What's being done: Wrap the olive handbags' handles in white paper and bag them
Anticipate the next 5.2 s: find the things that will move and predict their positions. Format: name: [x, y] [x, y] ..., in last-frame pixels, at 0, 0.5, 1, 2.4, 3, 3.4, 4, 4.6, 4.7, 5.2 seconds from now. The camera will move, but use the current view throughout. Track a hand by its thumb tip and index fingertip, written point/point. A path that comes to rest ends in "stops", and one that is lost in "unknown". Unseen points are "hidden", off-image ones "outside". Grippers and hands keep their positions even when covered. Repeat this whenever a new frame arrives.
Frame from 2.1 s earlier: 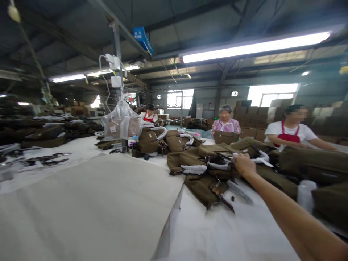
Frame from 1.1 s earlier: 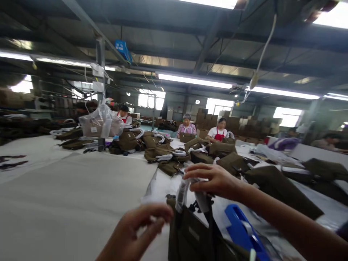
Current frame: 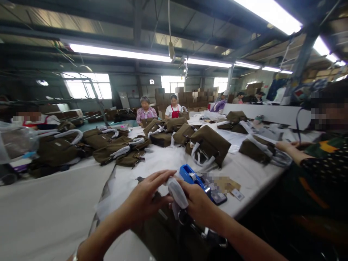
olive handbag with white-wrapped handles: [170, 236] [164, 231] [165, 250] outside outside outside outside outside outside outside
left hand: [171, 196]/[176, 175] [156, 181]/[160, 176] [153, 186]/[159, 178] [149, 201]/[157, 182] [132, 253]/[139, 236] unknown
right hand: [173, 195]/[166, 183] [190, 234]/[183, 224] [171, 211]/[168, 212] [178, 230]/[171, 228] [181, 216]/[174, 209] [156, 242]/[156, 244] [179, 253]/[169, 235] outside outside outside/[153, 204]

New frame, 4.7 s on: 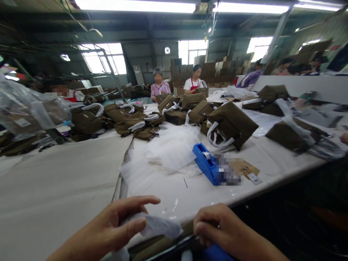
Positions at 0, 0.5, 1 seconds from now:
olive handbag with white-wrapped handles: [160, 248] [130, 222] [152, 215]
left hand: [148, 217]/[156, 201] [79, 142]/[87, 130] [124, 160]/[131, 147]
right hand: [195, 232]/[191, 241] [173, 229]/[165, 175] [163, 185]/[162, 167]

